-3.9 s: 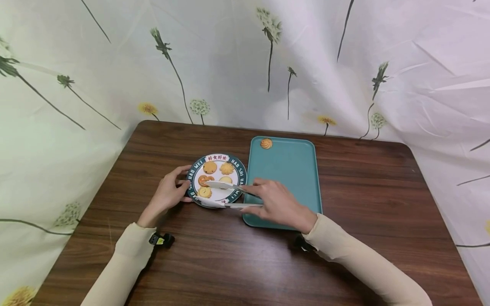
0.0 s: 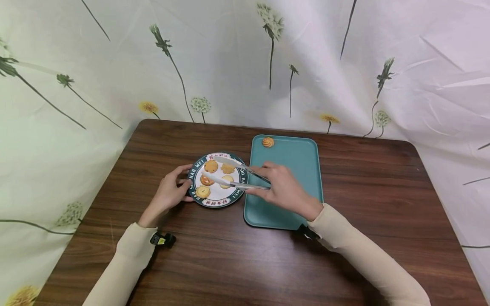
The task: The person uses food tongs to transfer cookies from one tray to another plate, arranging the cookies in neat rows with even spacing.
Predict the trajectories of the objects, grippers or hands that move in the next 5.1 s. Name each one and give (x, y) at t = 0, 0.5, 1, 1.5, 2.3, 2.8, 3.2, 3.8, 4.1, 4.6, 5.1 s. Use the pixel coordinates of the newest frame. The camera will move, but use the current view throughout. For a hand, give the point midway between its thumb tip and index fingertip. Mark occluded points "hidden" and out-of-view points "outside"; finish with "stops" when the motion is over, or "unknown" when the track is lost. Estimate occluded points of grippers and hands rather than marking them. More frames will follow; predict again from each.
metal tongs with white tips: (241, 176) (256, 163) (272, 159) (279, 156) (285, 153) (289, 155) (288, 156) (289, 157) (288, 158) (280, 164) (271, 177)
golden swirl cookie: (268, 142) (268, 142) (268, 142) (268, 142) (268, 142) (268, 142) (268, 142) (268, 143) (266, 145) (256, 153) (245, 165)
right hand: (237, 180) (253, 169) (266, 164) (274, 160) (281, 157) (283, 158) (283, 159) (283, 160) (283, 162) (276, 170) (268, 182)

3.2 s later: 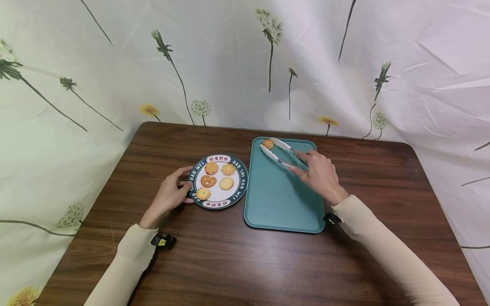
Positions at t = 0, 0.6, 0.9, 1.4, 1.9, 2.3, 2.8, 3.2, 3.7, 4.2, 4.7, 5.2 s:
metal tongs with white tips: (288, 157) (288, 158) (288, 160) (279, 165) (271, 178) (266, 186) (259, 194) (254, 199) (249, 204) stops
golden swirl cookie: (268, 144) (267, 145) (265, 147) (256, 154) (244, 167) (239, 176) (232, 184) (227, 190) (221, 197) stops
right hand: (283, 161) (283, 162) (282, 164) (276, 172) (268, 184) (263, 191) (258, 198) (253, 203) (248, 208) stops

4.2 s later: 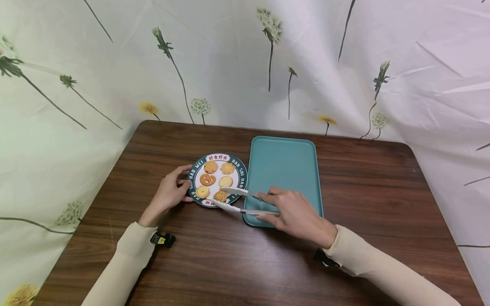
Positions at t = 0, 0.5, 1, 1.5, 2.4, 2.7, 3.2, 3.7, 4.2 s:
metal tongs with white tips: (247, 203) (247, 202) (248, 200) (247, 199) (247, 200) (250, 196) (279, 175) (314, 162) (336, 163)
right hand: (247, 206) (246, 205) (247, 203) (247, 202) (247, 202) (252, 199) (277, 182) (314, 167) (335, 170)

